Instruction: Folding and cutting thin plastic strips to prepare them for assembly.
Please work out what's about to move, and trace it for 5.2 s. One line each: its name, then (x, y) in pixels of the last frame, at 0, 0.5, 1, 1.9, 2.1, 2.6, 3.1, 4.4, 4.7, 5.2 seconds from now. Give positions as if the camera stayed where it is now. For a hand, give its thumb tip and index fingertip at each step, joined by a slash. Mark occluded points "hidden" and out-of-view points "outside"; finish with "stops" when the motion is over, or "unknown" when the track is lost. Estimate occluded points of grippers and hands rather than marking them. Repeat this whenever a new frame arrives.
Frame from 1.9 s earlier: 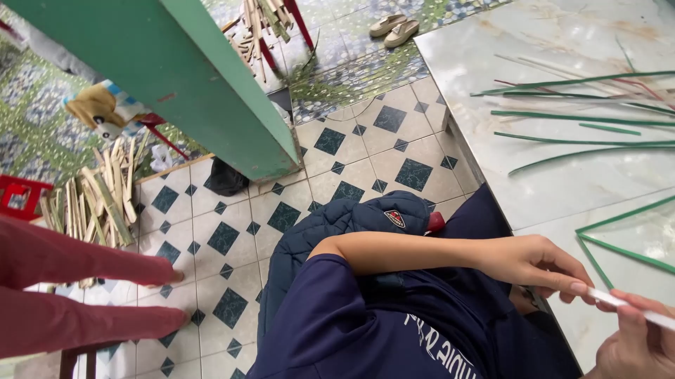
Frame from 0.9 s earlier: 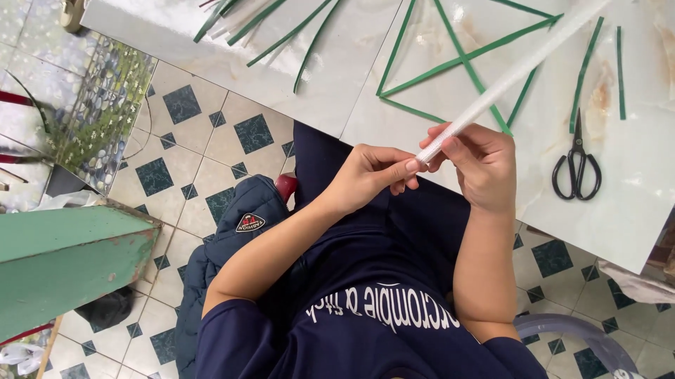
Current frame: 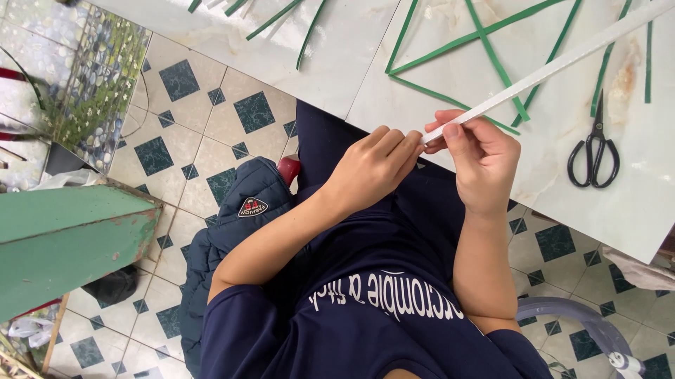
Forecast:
bundle of long white plastic strips: (551, 69) (545, 83) (534, 90) (521, 92) (534, 83) (570, 82) (603, 97) (460, 24) (461, 20) (454, 30)
left hand: (419, 147)/(418, 136) (420, 147)/(420, 136) (419, 150)/(433, 155) (420, 150)/(432, 162) (423, 155)/(433, 156) (424, 158)/(436, 159) (436, 171)/(445, 172) (448, 141)/(459, 103) (444, 125)/(452, 125) (419, 117)/(441, 153)
right hand: (450, 125)/(438, 119) (453, 121)/(440, 120) (468, 123)/(453, 124) (461, 125)/(450, 126) (458, 126)/(447, 125) (507, 125)/(475, 97) (538, 135)/(497, 148) (439, 149)/(410, 172) (425, 155)/(401, 173) (423, 165)/(397, 182)

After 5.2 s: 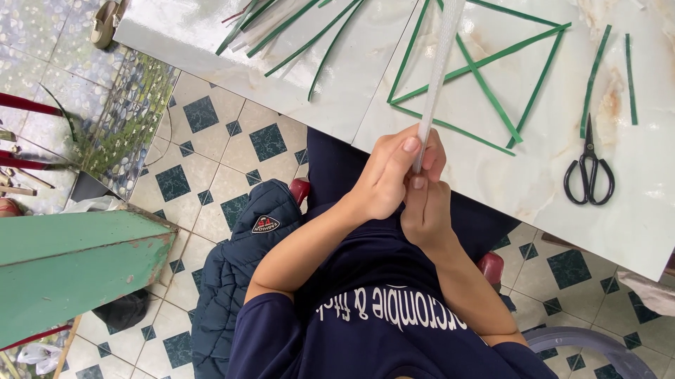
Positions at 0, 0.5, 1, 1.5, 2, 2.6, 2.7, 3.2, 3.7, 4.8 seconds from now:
bundle of long white plastic strips: (441, 61) (451, 60) (446, 57) (469, 112) (473, 160) (467, 144) (462, 141) (465, 139) (505, 118) (514, 142)
left hand: (413, 131)/(434, 163) (419, 139)/(449, 147) (418, 143)/(441, 159) (427, 149)/(446, 167) (450, 162)/(449, 180) (457, 142)/(470, 127) (451, 139)/(470, 124) (442, 132)/(473, 122) (494, 113)/(513, 111) (502, 132)/(524, 135)
right hand: (422, 178)/(399, 196) (420, 171)/(402, 203) (417, 179)/(402, 204) (415, 181)/(405, 201) (468, 162)/(467, 160) (474, 144)/(477, 156) (474, 143)/(476, 156) (490, 146)/(473, 145) (523, 124)/(506, 125) (531, 143)/(524, 141)

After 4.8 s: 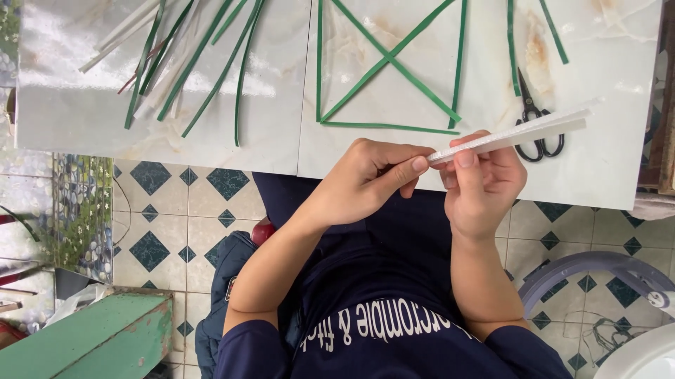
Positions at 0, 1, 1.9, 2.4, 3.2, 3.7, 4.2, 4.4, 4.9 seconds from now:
bundle of long white plastic strips: (443, 157) (441, 156) (428, 145) (429, 150) (432, 127) (425, 86) (450, 59) (474, 60) (506, 90)
black scissors: (534, 118) (534, 118) (534, 118) (534, 118) (534, 118) (534, 118) (541, 124) (564, 137) (495, 159)
left hand: (425, 159)/(448, 153) (425, 165)/(444, 150) (399, 144)/(431, 128) (418, 152)/(420, 155) (426, 123)/(423, 134) (410, 91)/(410, 96) (439, 59)/(438, 84) (460, 60)/(456, 86) (489, 89)/(491, 113)
right hand: (462, 149)/(456, 146) (460, 146)/(455, 146) (446, 142)/(436, 152) (443, 145)/(435, 152) (446, 125)/(438, 133) (533, 98)/(534, 99) (542, 144)/(554, 145) (561, 155)/(556, 155) (492, 203)/(468, 170)

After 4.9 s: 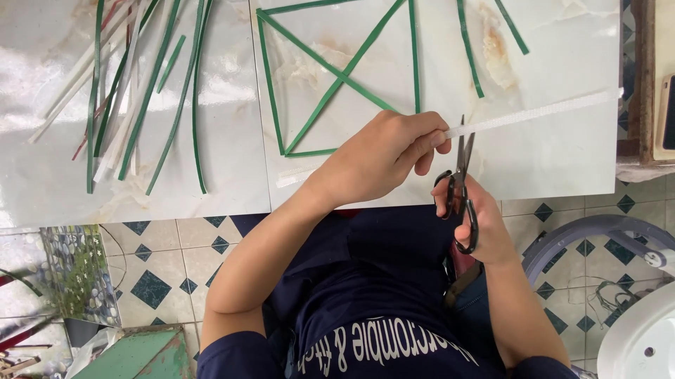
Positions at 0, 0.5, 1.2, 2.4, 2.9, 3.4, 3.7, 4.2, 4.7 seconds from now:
bundle of long white plastic strips: (451, 133) (464, 160) (453, 154) (448, 155) (450, 153) (449, 149) (447, 146) (446, 144) (442, 139)
black scissors: (461, 181) (474, 188) (470, 186) (473, 186) (474, 183) (470, 179) (470, 173) (475, 169) (473, 166)
left hand: (434, 135)/(441, 155) (454, 159)/(452, 175) (461, 153)/(459, 170) (459, 153)/(453, 170) (463, 148)/(457, 165) (457, 143)/(453, 162) (457, 141)/(454, 159) (459, 138)/(454, 154) (460, 134)/(456, 151)
right hand: (461, 236)/(437, 193) (464, 247)/(453, 205) (458, 228)/(450, 206) (460, 191)/(452, 218) (468, 182)/(454, 207) (462, 175)/(453, 206) (467, 166)/(451, 199) (471, 160)/(459, 197) (463, 161)/(460, 198)

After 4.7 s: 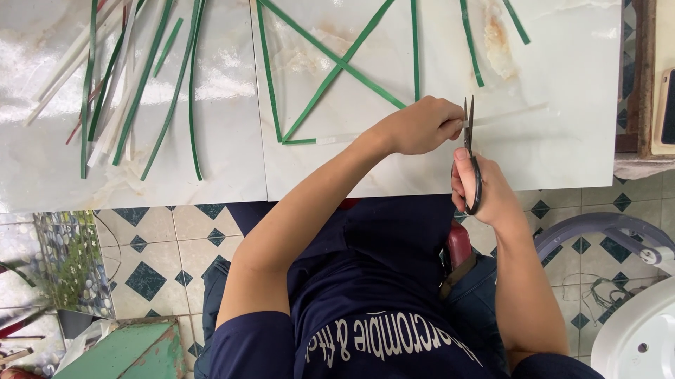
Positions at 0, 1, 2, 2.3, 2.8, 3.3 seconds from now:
bundle of long white plastic strips: (438, 126) (435, 127) hidden hidden (341, 184) (341, 184)
black scissors: (468, 155) (466, 154) (530, 123) (504, 99) (496, 97) (496, 97)
green plastic strip: (306, 141) (306, 141) (306, 141) (306, 141) (306, 141) (368, 135)
short white plastic strip piece: hidden hidden (426, 119) (426, 119) (421, 114) (448, 116)
short white plastic strip piece: hidden hidden (585, 59) (585, 59) (585, 59) (587, 90)
left hand: (456, 122)/(452, 139) (451, 123)/(447, 142) (401, 94)/(402, 121) (412, 119)/(407, 143) (421, 172)/(422, 142) (415, 162)/(428, 139)
right hand: (459, 149)/(455, 187) (455, 144)/(454, 187) (522, 138)/(532, 139) (509, 102)/(524, 101) (577, 92)/(580, 83) (595, 110)/(599, 102)

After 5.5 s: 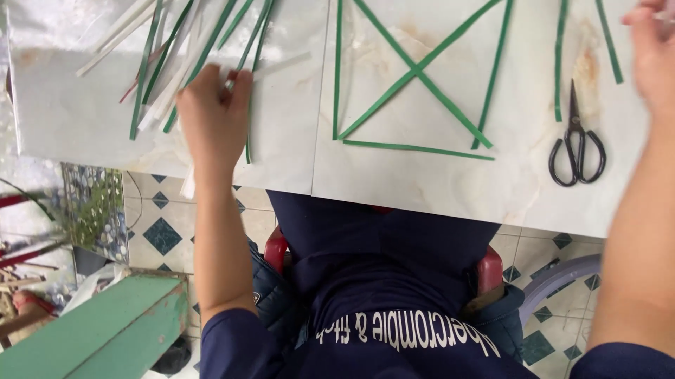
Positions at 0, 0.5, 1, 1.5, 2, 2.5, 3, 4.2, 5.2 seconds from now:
bundle of long white plastic strips: (191, 179) (282, 80) (269, 61) hidden hidden hidden hidden hidden hidden
short white plastic strip piece: (276, 66) (443, 33) outside (332, 14) (445, 148) (418, 162) stops
left hand: (243, 72)/(234, 103) outside/(386, 13) outside (354, 7)/(341, 73) (407, 161)/(407, 142) (394, 149)/(401, 148) (386, 147)/(392, 143) stops

